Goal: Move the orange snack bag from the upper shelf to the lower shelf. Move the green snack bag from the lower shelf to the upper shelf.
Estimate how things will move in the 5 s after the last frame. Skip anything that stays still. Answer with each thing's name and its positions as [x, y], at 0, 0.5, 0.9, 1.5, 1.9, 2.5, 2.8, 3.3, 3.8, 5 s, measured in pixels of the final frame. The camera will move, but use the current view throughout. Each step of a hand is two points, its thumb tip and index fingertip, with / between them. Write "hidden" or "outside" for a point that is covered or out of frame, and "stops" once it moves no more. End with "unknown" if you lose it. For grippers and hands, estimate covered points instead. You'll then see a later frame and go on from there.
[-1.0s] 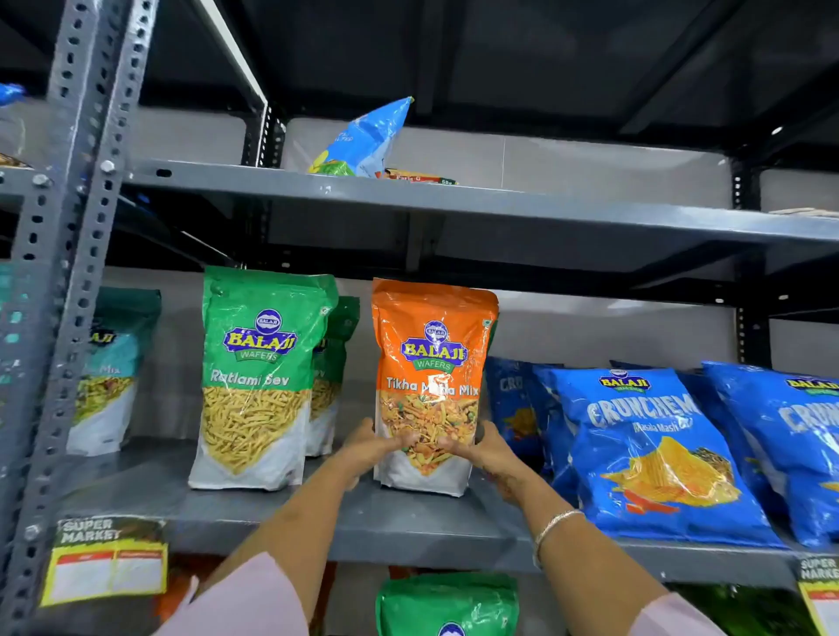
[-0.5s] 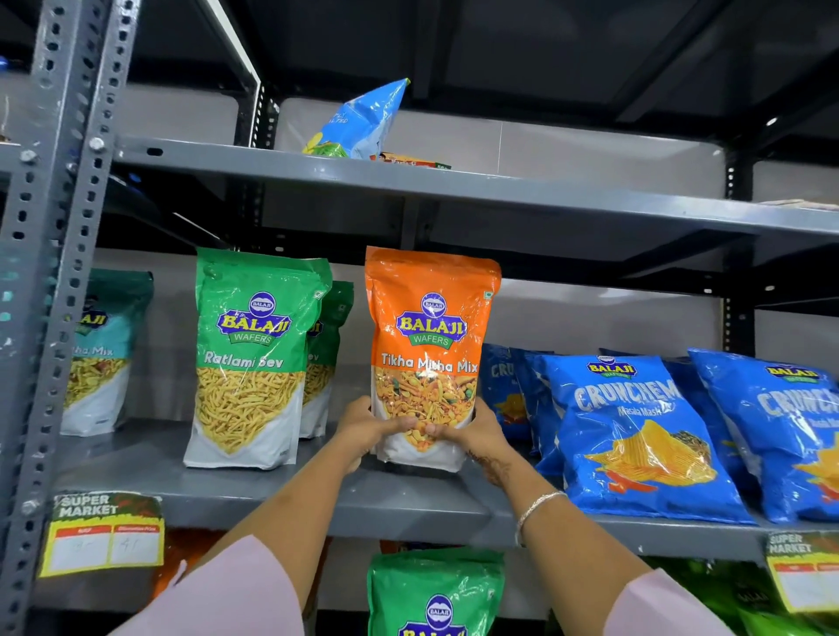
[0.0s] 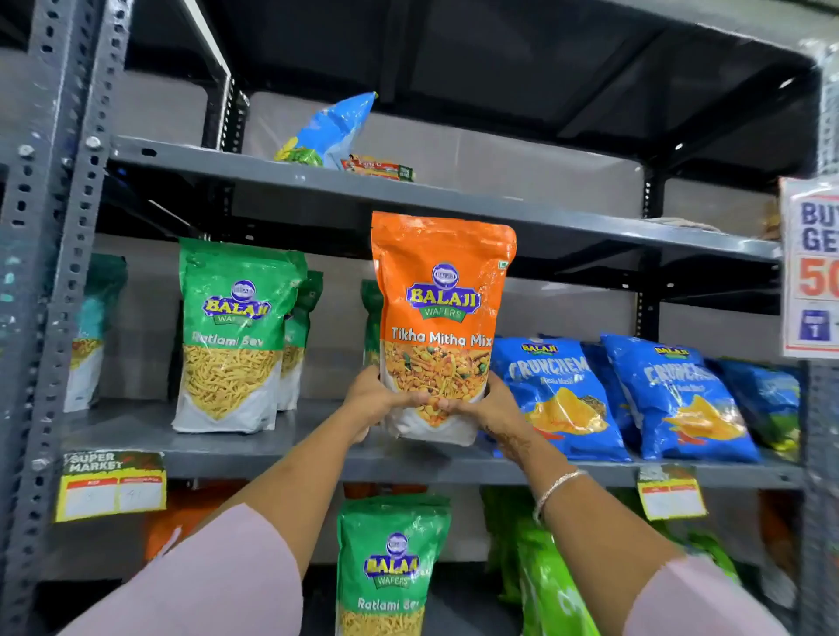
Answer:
orange Balaji Tikha Mitha Mix bag: [439, 327] [557, 402] [543, 550] [506, 583] [495, 588] stops
green Balaji Ratlami Sev bag: [389, 577] [389, 577] [389, 577] [389, 577] [389, 577] [389, 577] [389, 577] [386, 578] [356, 599] [412, 320]
left hand: [432, 397]/[408, 378] [565, 522]/[515, 464] outside/[507, 593] outside/[471, 623] outside/[461, 620] outside outside outside outside [391, 392]/[364, 387]
right hand: [434, 408]/[458, 376] [564, 532]/[569, 476] outside/[566, 610] outside/[523, 625] outside/[511, 630] outside outside outside/[403, 623] outside [406, 386]/[422, 366]

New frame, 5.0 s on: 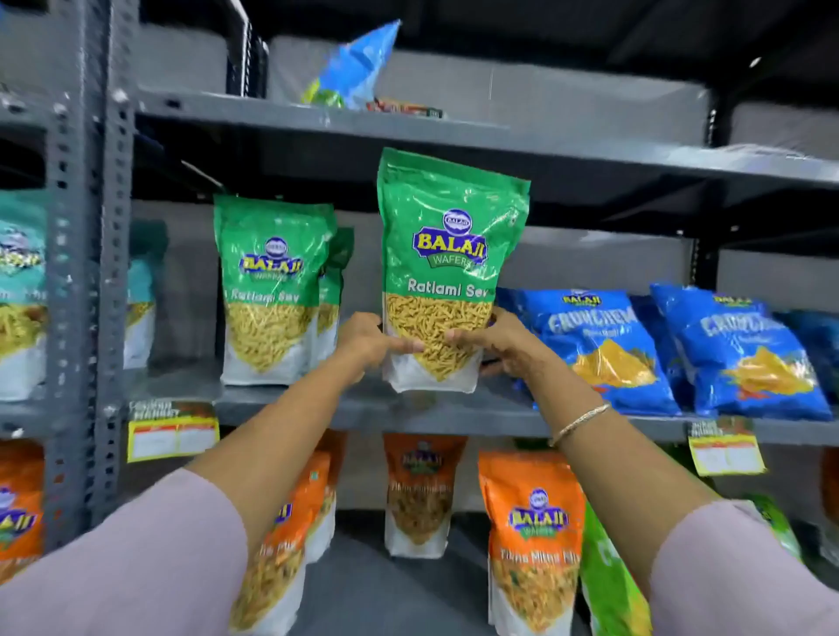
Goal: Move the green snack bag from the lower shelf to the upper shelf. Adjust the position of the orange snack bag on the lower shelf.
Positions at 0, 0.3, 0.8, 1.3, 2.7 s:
orange Balaji Tikha Mitha Mix bag: [535, 540] [535, 540] [535, 540] [535, 540] [440, 528]
green Balaji Ratlami Sev bag: [446, 270] [439, 300] [438, 299] [434, 309] [434, 309]
left hand: [427, 344]/[399, 339] [428, 355]/[401, 352] [424, 359]/[388, 346] [496, 517]/[483, 497] [426, 568]/[407, 551]
right hand: [441, 338]/[457, 318] [437, 347]/[454, 337] [443, 343]/[479, 333] [567, 461]/[623, 450] [444, 572]/[459, 547]

